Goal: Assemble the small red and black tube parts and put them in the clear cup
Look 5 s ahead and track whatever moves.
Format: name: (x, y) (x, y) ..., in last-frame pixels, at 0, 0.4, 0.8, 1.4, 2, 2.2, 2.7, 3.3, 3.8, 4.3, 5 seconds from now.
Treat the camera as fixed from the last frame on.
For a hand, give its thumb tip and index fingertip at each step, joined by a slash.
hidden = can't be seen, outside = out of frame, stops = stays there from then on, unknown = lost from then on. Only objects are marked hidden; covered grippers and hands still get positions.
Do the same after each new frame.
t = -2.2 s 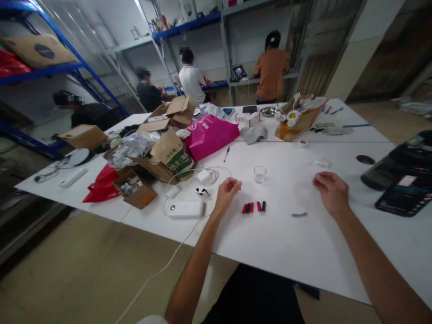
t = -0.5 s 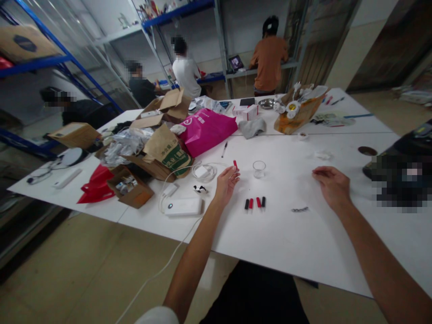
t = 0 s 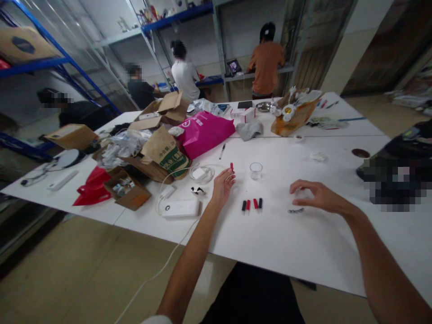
small red tube part: (232, 167) (234, 167) (234, 167) (251, 175) (260, 181) (261, 184) (266, 188) stops
tiny silver metal insert: hidden hidden (288, 206) (287, 178) (277, 182) (269, 185) hidden hidden hidden hidden hidden
left hand: (232, 170)/(231, 170) (233, 170)/(231, 170) (232, 170)/(231, 170) (249, 178)/(247, 175) (255, 181)/(255, 181) (257, 183)/(257, 183) (261, 190)/(261, 188) stops
right hand: (293, 203)/(292, 195) (288, 215)/(290, 209) (287, 207)/(289, 205) (288, 181)/(290, 179) (279, 183)/(281, 181) (272, 190)/(270, 186) (271, 193)/(270, 190) (272, 194)/(271, 192) (272, 194)/(272, 197) (271, 194)/(270, 192) (271, 195)/(273, 197)

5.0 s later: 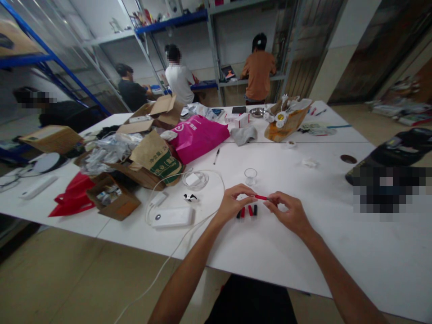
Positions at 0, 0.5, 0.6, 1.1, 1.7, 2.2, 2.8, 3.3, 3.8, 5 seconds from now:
small red tube part: (262, 198) (261, 197) (261, 198) (272, 186) (252, 174) (250, 179) stops
small black tube part: (238, 214) (238, 214) (238, 214) (238, 214) (238, 214) (238, 211) (240, 200) (245, 190) (255, 192) (261, 195)
tiny silver metal insert: hidden hidden hidden hidden hidden hidden (282, 186) (280, 188) (268, 192) hidden
left hand: (257, 199)/(256, 197) (257, 198)/(256, 196) (258, 199)/(256, 197) (240, 181)/(239, 178) (240, 210)/(235, 209) (241, 215)/(238, 210) (240, 206)/(241, 201) (243, 187)/(242, 187) (258, 197)/(257, 192) (260, 198)/(257, 194)
right hand: (267, 203)/(269, 205) (267, 203)/(268, 203) (267, 202)/(268, 205) (278, 193)/(279, 189) (251, 172)/(254, 171) (287, 219)/(288, 211) (282, 188)/(285, 187) (282, 188)/(284, 188) (269, 196)/(268, 193) (269, 199)/(267, 198)

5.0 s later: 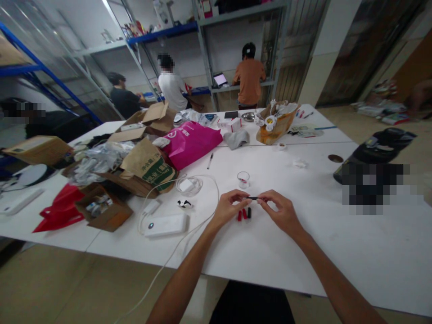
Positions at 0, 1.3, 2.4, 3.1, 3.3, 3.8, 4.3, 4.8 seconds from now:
small black tube part: (253, 198) (253, 197) (256, 195) (258, 183) (246, 172) (244, 179) stops
small red tube part: (240, 216) (240, 216) (240, 216) (240, 216) (240, 216) (241, 211) (242, 206) (225, 187)
left hand: (252, 201)/(250, 197) (249, 199)/(247, 195) (248, 198)/(247, 193) (243, 214)/(237, 213) (242, 216)/(238, 214) (243, 219)/(239, 214) (240, 211)/(240, 208) (226, 188)/(226, 189)
right hand: (260, 202)/(259, 201) (260, 202)/(261, 199) (264, 200)/(264, 198) (263, 184)/(264, 183) (248, 172)/(248, 173) (252, 175)/(255, 175) (296, 209)/(298, 205) (288, 218)/(288, 210)

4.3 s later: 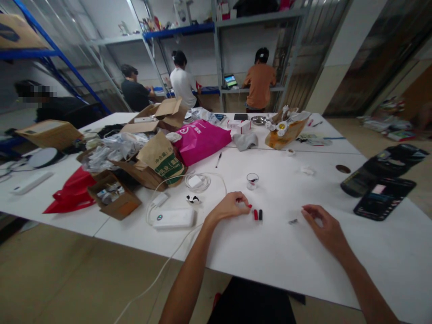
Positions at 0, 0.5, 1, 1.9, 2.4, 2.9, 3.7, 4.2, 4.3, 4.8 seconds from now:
small red tube part: (250, 206) (237, 186) (240, 186) (238, 182) stops
left hand: (249, 211)/(249, 208) (238, 186)/(237, 188) (240, 185)/(239, 184) (238, 183)/(239, 183) stops
right hand: (303, 214)/(305, 211) (295, 222)/(295, 214) (292, 219)/(291, 217) (256, 181)/(256, 179) (249, 183)/(248, 177) (253, 183)/(252, 177) (250, 177)/(249, 177) (252, 178)/(251, 177) (251, 178)/(250, 175) (246, 178)/(249, 178)

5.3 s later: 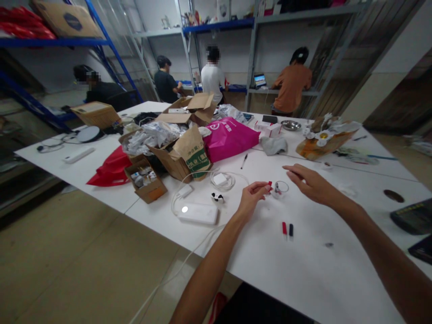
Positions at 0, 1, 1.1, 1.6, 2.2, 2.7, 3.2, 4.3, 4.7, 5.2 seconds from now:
small red tube part: (269, 185) (292, 206) (292, 206) (294, 206) (295, 210) (294, 209) (295, 208) (295, 208) (296, 211) (300, 188)
left hand: (271, 187)/(270, 185) (293, 210)/(291, 206) (293, 210)/(291, 206) (293, 208)/(289, 204) (294, 210)/(289, 211) (293, 211)/(290, 206) (292, 212)/(290, 206) (293, 211)/(292, 206) (293, 212)/(294, 209) (286, 200)/(284, 192)
right hand: (288, 174)/(281, 170) (300, 211)/(298, 208) (300, 212)/(298, 209) (301, 213)/(297, 210) (303, 215)/(299, 212) (303, 215)/(298, 212) (300, 215)/(297, 209) (301, 215)/(300, 208) (303, 214)/(300, 214) (310, 188)/(308, 186)

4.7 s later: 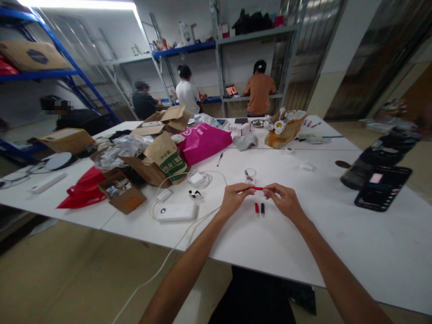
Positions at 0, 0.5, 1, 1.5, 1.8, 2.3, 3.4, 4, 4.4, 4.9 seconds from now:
small red tube part: (259, 189) (257, 168) (246, 171) hidden hidden hidden hidden hidden hidden hidden
small red tube part: (257, 208) (257, 208) (257, 208) (257, 208) (257, 208) (257, 208) (250, 188) (256, 186) (259, 189) (259, 188)
tiny silver metal insert: hidden hidden hidden hidden (292, 212) (285, 189) (282, 176) (264, 186) hidden hidden
left hand: (255, 190)/(257, 188) (248, 181)/(249, 176) (234, 173)/(237, 175) (259, 203)/(252, 204) (256, 206)/(252, 207) (258, 211)/(253, 209) (251, 182)/(251, 183) (255, 188)/(255, 185) (257, 190)/(259, 188) (258, 191)/(257, 186)
right hand: (264, 190)/(264, 192) (262, 165)/(263, 166) (243, 169)/(247, 169) (283, 196)/(287, 190) (293, 215)/(294, 212) (286, 187)/(287, 188) (284, 177)/(286, 175) (265, 191)/(265, 187) stops

